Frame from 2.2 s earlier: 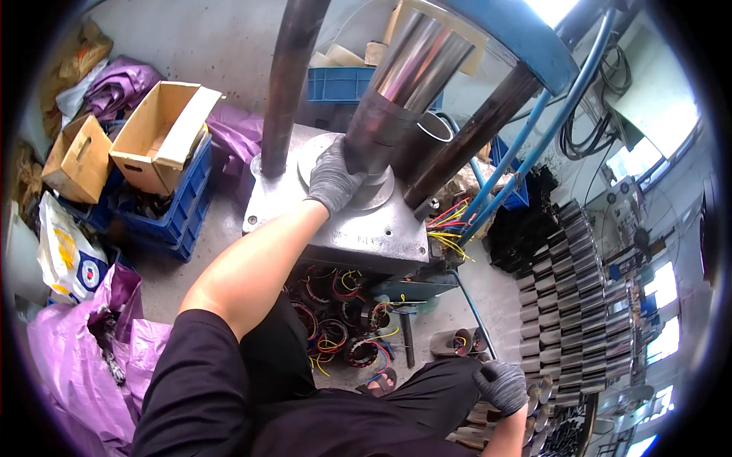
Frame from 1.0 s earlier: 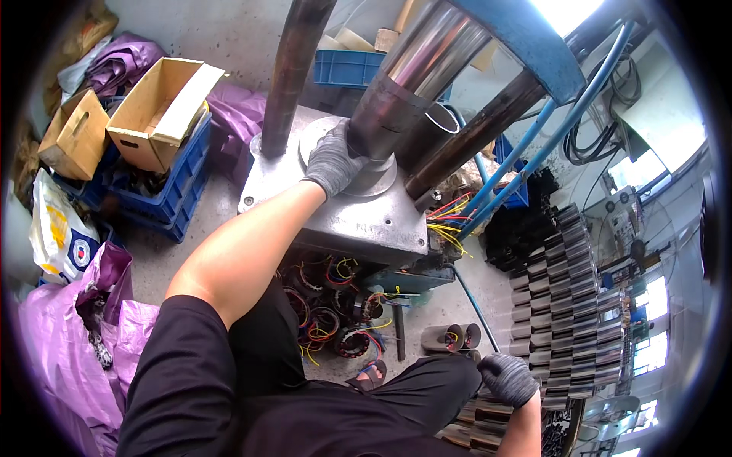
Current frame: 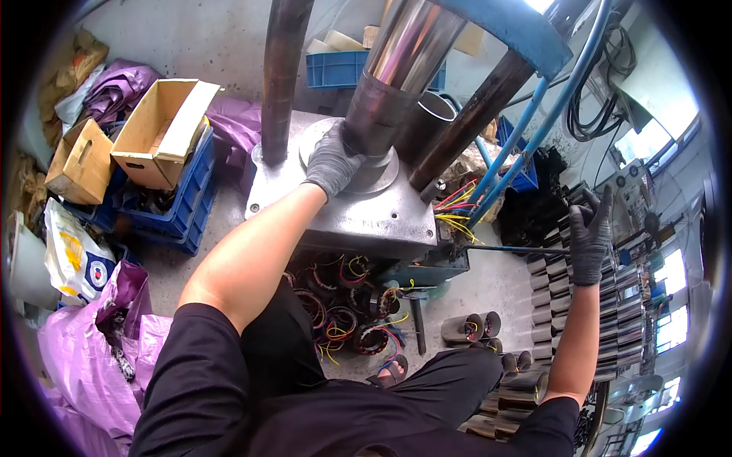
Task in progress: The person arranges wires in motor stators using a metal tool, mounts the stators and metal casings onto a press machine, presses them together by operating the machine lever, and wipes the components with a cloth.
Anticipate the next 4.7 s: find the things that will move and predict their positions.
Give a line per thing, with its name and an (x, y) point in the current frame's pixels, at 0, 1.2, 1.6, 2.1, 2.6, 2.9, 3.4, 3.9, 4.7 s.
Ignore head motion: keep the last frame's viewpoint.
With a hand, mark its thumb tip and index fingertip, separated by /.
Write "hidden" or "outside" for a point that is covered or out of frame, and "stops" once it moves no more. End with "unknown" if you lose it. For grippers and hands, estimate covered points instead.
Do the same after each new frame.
dark steel press sleeve: (376, 117) (371, 118) (371, 120) (370, 123) (371, 125) stops
press lever with ball knob: (528, 249) (489, 296) (489, 297) (490, 298) (489, 295) (489, 296) (492, 291) stops
right hand: (575, 213)/(597, 186) (499, 350)/(503, 349) (498, 349)/(505, 348) (500, 348)/(506, 347) (500, 347)/(507, 350) (501, 347)/(506, 345) (511, 341)/(507, 329) (506, 349)/(503, 340) (515, 341)/(509, 332)

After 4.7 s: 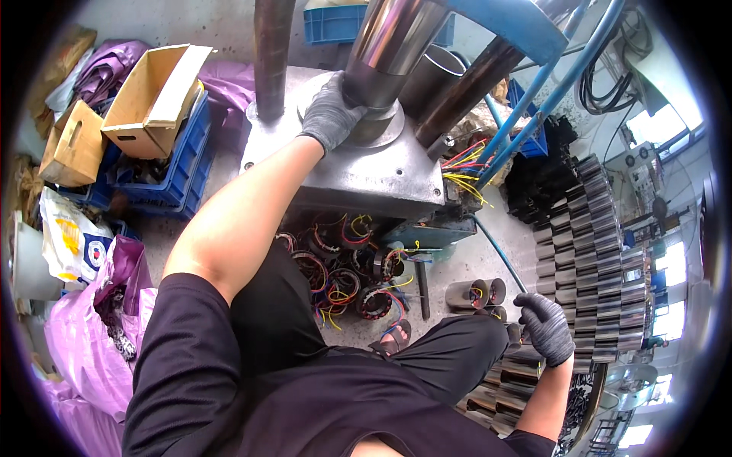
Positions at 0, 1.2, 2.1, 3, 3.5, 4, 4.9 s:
shiny steel motor casing: (396, 33) (396, 33) (396, 33) (396, 33) (396, 33) (399, 39) (431, 218)
dark steel press sleeve: (373, 83) (372, 83) (369, 87) (365, 90) (370, 92) (366, 89) (374, 135)
press lever with ball knob: (501, 256) (532, 230) (542, 206) (532, 225) (533, 270) stops
left hand: (364, 108)/(344, 75) (363, 108)/(345, 77) (314, 100)/(317, 102) (358, 110)/(355, 107) (394, 111)/(393, 106) (369, 89)/(385, 110) (364, 118)/(363, 114)
right hand: (524, 313)/(518, 304) (595, 209)/(597, 194) (599, 152)/(599, 143) (592, 205)/(592, 198) (491, 119)/(499, 87) (380, 12)/(388, 5) (401, 231)/(409, 216)

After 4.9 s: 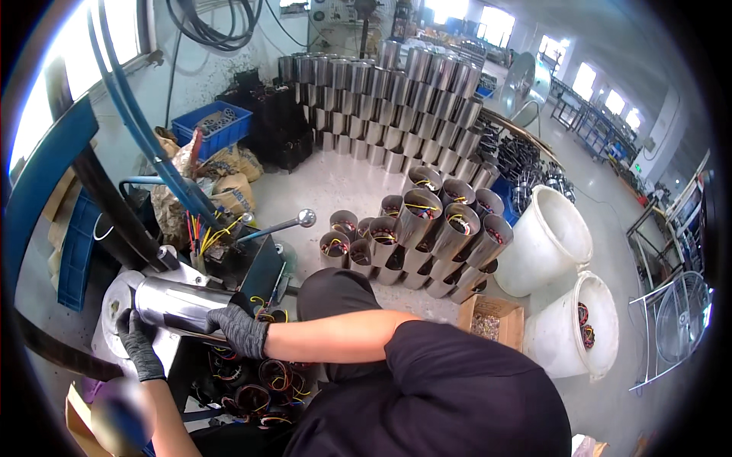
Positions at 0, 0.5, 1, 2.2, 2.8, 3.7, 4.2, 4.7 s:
shiny steel motor casing: (200, 312) (193, 308) (186, 319) (357, 210) (373, 207) (361, 209) stops
dark steel press sleeve: (153, 302) (143, 305) (138, 316) (174, 318) (171, 325) (184, 312) (172, 306) (161, 296)
left hand: (134, 312)/(133, 309) (127, 284)/(128, 282) (123, 271)/(128, 281) (126, 284)/(123, 291) (120, 294)/(121, 298) (135, 304)/(130, 291) (145, 316)/(152, 313) (142, 303)/(161, 304)
right hand: (207, 337)/(198, 325) (200, 329)/(198, 333) (189, 324)/(186, 330) (336, 223)/(337, 222) (348, 218)/(349, 219) (308, 235)/(312, 228) (190, 316)/(187, 307) (172, 321)/(166, 308)

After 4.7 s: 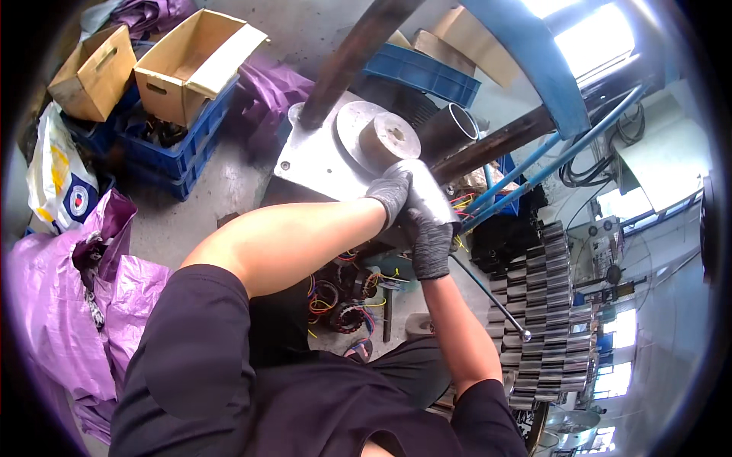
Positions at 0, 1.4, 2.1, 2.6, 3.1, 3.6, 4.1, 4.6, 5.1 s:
dark steel press sleeve: (423, 197) (411, 122) (403, 150) (411, 144) (428, 125) stops
motor stator with coloured wires: (348, 318) (348, 318) (344, 319) (348, 313) (411, 246) (437, 238) (441, 239) (432, 242) (434, 245)
left hand: (412, 173)/(399, 186) (384, 143)/(371, 146) (398, 143)/(398, 149) (400, 159)/(395, 157) (400, 200)/(403, 189) (405, 266)/(425, 229) (418, 233)/(415, 223) (422, 234)/(431, 228) (426, 243)/(439, 236)
right hand: (413, 215)/(417, 205) (429, 79)/(438, 63) (346, 318)/(342, 308) (353, 314)/(354, 297) (416, 262)/(425, 242) (430, 256)/(443, 245) (432, 256)/(448, 247) (415, 258)/(432, 243) (417, 261)/(428, 246)

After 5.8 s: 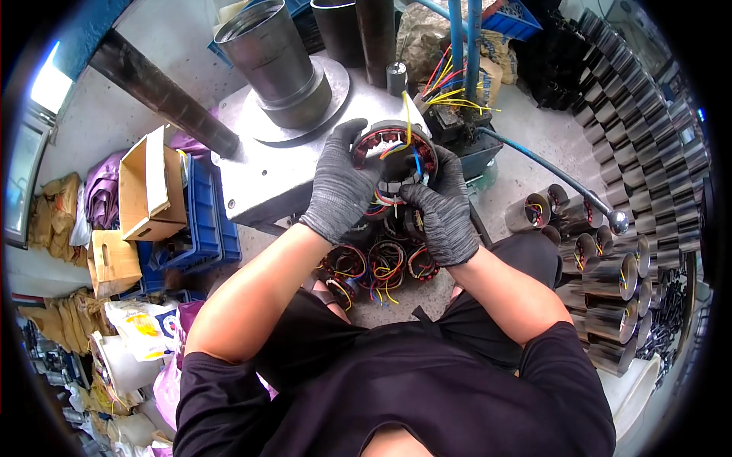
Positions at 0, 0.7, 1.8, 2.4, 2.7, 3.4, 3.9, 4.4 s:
motor stator with coloured wires: (393, 160) (384, 172) (394, 175) (392, 182) (379, 152) (357, 140) (363, 142) (332, 117)
left hand: (377, 158)/(363, 123) (360, 165)/(360, 140) (356, 204)/(374, 139) (375, 217)/(375, 184) (371, 196)/(360, 154) (290, 128)/(371, 139) (289, 126)/(370, 137) (253, 116)/(326, 104)
right hand: (403, 191)/(421, 153) (428, 157)/(405, 156) (418, 153)/(405, 155) (418, 156)/(403, 153) (460, 132)/(425, 136) (436, 199)/(420, 134) (431, 193)/(418, 135) (399, 212)/(391, 160)

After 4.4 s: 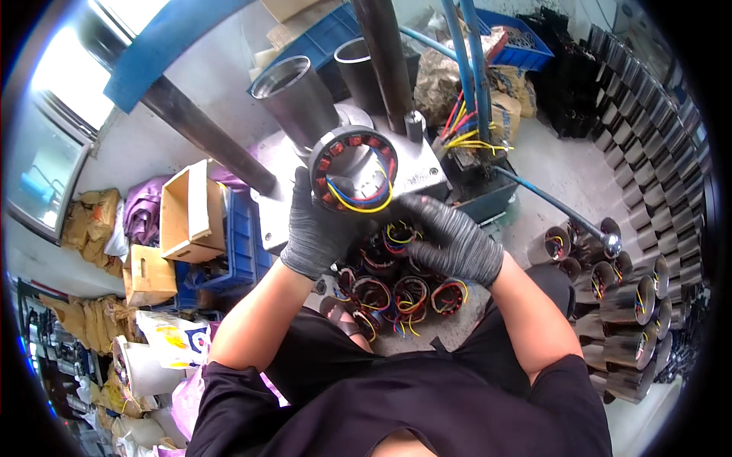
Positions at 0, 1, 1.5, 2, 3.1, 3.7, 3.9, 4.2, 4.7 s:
motor stator with coloured wires: (353, 169) (279, 67) (283, 66) (274, 67) stops
purple woven sack: (273, 390) (273, 390) (273, 390) (273, 390) (309, 392) (318, 389) (320, 390) (329, 389) (328, 388)
left hand: (290, 165)/(351, 155) (289, 86)/(267, 83) (299, 86)/(273, 78) (240, 183)/(230, 173) (339, 366)/(339, 366) (308, 384)/(305, 381) (308, 388)/(309, 389) (323, 388)/(323, 390) (335, 402)/(336, 404)
right hand: (412, 249)/(406, 204) (395, 292)/(389, 260) (400, 295)/(394, 268) (427, 270)/(408, 251) (500, 236)/(490, 229) (495, 252)/(489, 243) (492, 254)/(485, 245) (483, 258)/(476, 248) (490, 255)/(484, 245)

